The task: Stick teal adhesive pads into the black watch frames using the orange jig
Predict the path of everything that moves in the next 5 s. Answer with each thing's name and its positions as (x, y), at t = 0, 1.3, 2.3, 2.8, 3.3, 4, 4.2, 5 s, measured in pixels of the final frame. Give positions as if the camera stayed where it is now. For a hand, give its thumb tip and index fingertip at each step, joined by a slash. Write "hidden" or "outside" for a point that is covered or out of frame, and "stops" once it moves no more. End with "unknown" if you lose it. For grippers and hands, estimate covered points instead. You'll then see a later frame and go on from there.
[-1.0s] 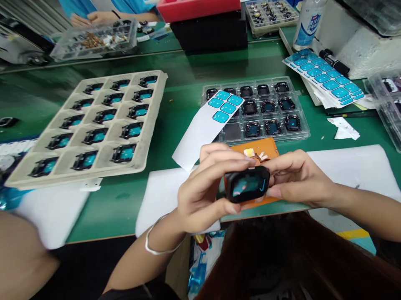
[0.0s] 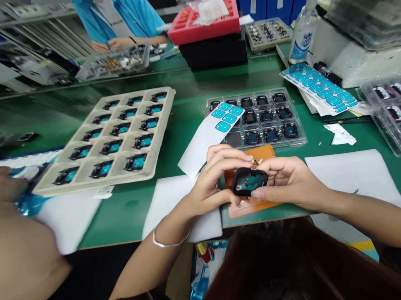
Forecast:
white backing sheet with teal pads: (208, 138) (212, 125) (193, 134) (193, 139) stops
black watch frame: (250, 182) hidden (229, 139) stops
black watch frame: hidden hidden hidden hidden (207, 147) (222, 155) (224, 159) (262, 160)
teal adhesive pad: (223, 127) (227, 124) (269, 137) (250, 156) (252, 172) (251, 177) (251, 176) (255, 181)
teal adhesive pad: (230, 118) hidden (220, 120) stops
teal adhesive pad: (236, 111) hidden (229, 114) stops
left hand: (241, 206)/(251, 163) (223, 131)/(216, 110) (225, 143)/(215, 146) (225, 143)/(215, 145) (223, 145)/(221, 143) (219, 146)/(220, 146) (221, 149)/(223, 150) (259, 203)/(260, 185)
right hand: (252, 200)/(251, 185) (228, 130)/(221, 126) (269, 135)/(268, 125) (255, 160)/(247, 145) (253, 171)/(262, 171) (248, 168)/(252, 155) (251, 157)/(259, 150) (258, 153)/(254, 145)

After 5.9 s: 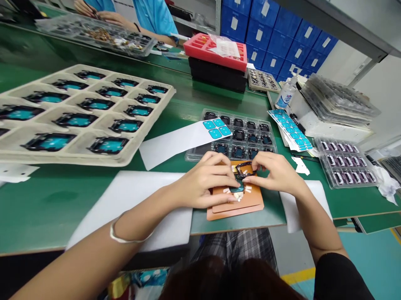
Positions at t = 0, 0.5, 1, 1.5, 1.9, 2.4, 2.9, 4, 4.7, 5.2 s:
white backing sheet with teal pads: (184, 141) (184, 141) (184, 141) (184, 141) (184, 141) (184, 141) (184, 141) (189, 140) (192, 136) (195, 138)
black watch frame: (245, 171) (243, 170) (241, 172) (236, 180) (236, 181) (238, 178) (244, 175) (244, 151) hidden hidden
teal adhesive pad: (237, 187) (237, 186) (237, 186) (236, 181) (236, 182) (240, 179) (244, 175) (244, 151) hidden hidden
teal adhesive pad: (215, 133) (215, 133) (215, 133) (215, 133) (215, 133) (215, 133) (215, 133) (214, 134) (212, 131) (239, 134)
left hand: (236, 200)/(240, 191) (234, 173)/(238, 164) (237, 179)/(231, 163) (235, 193)/(231, 171) (235, 194)/(232, 172) (239, 194)/(242, 164) (234, 186)/(247, 157) (208, 141)/(199, 129) (204, 139)/(195, 124) (206, 144)/(201, 127)
right hand: (242, 180)/(253, 175) (252, 176)/(252, 173) (244, 184)/(246, 175) (238, 190)/(245, 188) (237, 192)/(242, 187) (237, 196)/(244, 173) (257, 183)/(241, 162) (243, 156)/(241, 144) (214, 139)/(211, 134) (215, 129)/(205, 126)

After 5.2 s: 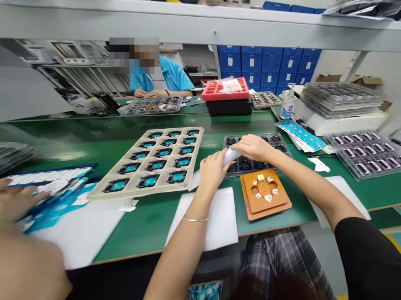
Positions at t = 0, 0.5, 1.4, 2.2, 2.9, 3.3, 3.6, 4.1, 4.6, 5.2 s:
white backing sheet with teal pads: (224, 159) (220, 160) (219, 166) stops
black watch frame: (256, 149) (256, 149) (256, 149) (256, 149) (266, 147) (269, 173) (270, 179) (271, 179) (269, 175) (268, 180)
teal adhesive pad: (256, 148) (283, 144) (263, 193) (266, 188) stops
left hand: (233, 162)/(227, 150) (232, 163)/(218, 153) (258, 193)/(258, 188) (264, 208)/(267, 194) (264, 209)/(268, 194) (264, 208)/(268, 192) (264, 207)/(268, 192) (265, 208)/(267, 193) (261, 192)/(265, 182) (260, 188)/(262, 180)
right hand: (238, 149)/(230, 148) (280, 149)/(283, 146) (257, 187)/(258, 186) (265, 155)/(263, 152) (266, 151)/(262, 146) (273, 180)/(272, 181) (274, 188)/(275, 183) (275, 188)/(274, 179) (272, 178)/(275, 174) (274, 186)/(270, 181)

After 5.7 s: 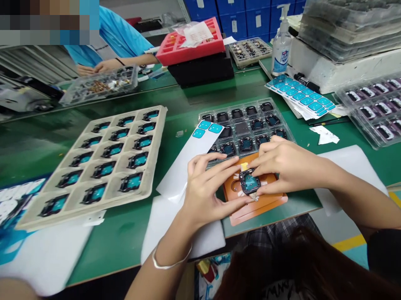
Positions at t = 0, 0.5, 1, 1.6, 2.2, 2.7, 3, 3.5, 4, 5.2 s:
white backing sheet with teal pads: (187, 158) (187, 158) (187, 158) (187, 158) (193, 153) (198, 147) (206, 152) (208, 152) (204, 156) (171, 169)
black watch frame: (249, 182) (250, 182) (249, 181) (250, 160) (251, 130) (240, 128) hidden hidden hidden (240, 129)
teal adhesive pad: (250, 182) (250, 183) (250, 182) (250, 160) (251, 130) hidden hidden hidden hidden hidden
teal adhesive pad: (216, 128) (216, 128) (216, 128) (216, 128) (217, 129) (223, 122) (242, 131) (247, 136) (253, 130) (248, 174)
left hand: (252, 196)/(244, 168) (252, 196)/(246, 169) (252, 194)/(245, 176) (215, 165)/(214, 134) (206, 147)/(195, 138) (207, 146)/(201, 133) (219, 151)/(216, 136) (222, 155)/(223, 139) (221, 154)/(226, 141) (215, 148)/(211, 135)
right hand: (255, 190)/(257, 184) (254, 191)/(252, 183) (255, 189)/(264, 183) (261, 175)/(242, 148) (255, 134)/(245, 128) (246, 127)/(242, 127) (241, 137)/(235, 122) (241, 141)/(239, 126) (245, 132)/(247, 133) (249, 172)/(240, 170)

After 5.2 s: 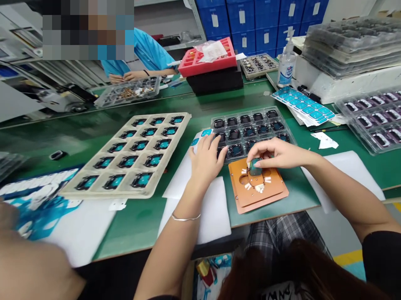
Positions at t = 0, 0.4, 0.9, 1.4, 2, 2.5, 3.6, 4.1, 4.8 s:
black watch frame: (219, 137) (219, 137) (219, 134) (244, 141) (238, 164) (247, 154) (261, 166) (261, 163) (255, 174)
teal adhesive pad: (254, 167) (255, 177) (256, 177) (255, 176) (255, 176) (255, 176) (258, 179) (257, 178) (255, 175)
left hand: (225, 148)/(221, 137) (228, 148)/(226, 141) (226, 143)/(226, 137) (228, 164)/(233, 145) (234, 171)/(237, 159) (238, 163)/(240, 155) (255, 200)/(259, 184) (255, 198)/(260, 184) (259, 187)/(249, 168)
right hand: (255, 167)/(247, 165) (252, 174)/(252, 175) (256, 174)/(253, 173) (250, 155)/(251, 140) (251, 164)/(248, 161) (254, 164)/(252, 163) (266, 172)/(265, 166) (266, 170)/(266, 166) (262, 180)/(254, 177)

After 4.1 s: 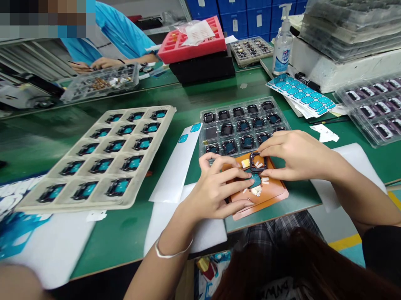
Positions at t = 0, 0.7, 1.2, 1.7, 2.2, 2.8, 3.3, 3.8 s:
white backing sheet with teal pads: (176, 163) (176, 163) (176, 163) (176, 163) (176, 163) (176, 163) (176, 159) (182, 146)
black watch frame: (258, 163) (251, 176) (251, 177) (244, 176) (238, 180) (238, 180) (252, 123) (215, 126)
teal adhesive pad: (254, 180) (251, 177) (251, 178) (246, 179) (237, 180) (238, 181) (252, 123) hidden
left hand: (252, 203)/(257, 186) (256, 190)/(244, 169) (252, 187)/(245, 168) (254, 185)/(246, 162) (243, 191)/(236, 153) (241, 193)/(250, 175) (185, 139)/(171, 135) (192, 143)/(170, 133)
right hand: (263, 170)/(263, 164) (259, 182)/(250, 179) (258, 184)/(253, 179) (252, 187)/(243, 168) (252, 201)/(233, 161) (250, 194)/(231, 169) (252, 135)/(248, 114) (213, 134)/(203, 123)

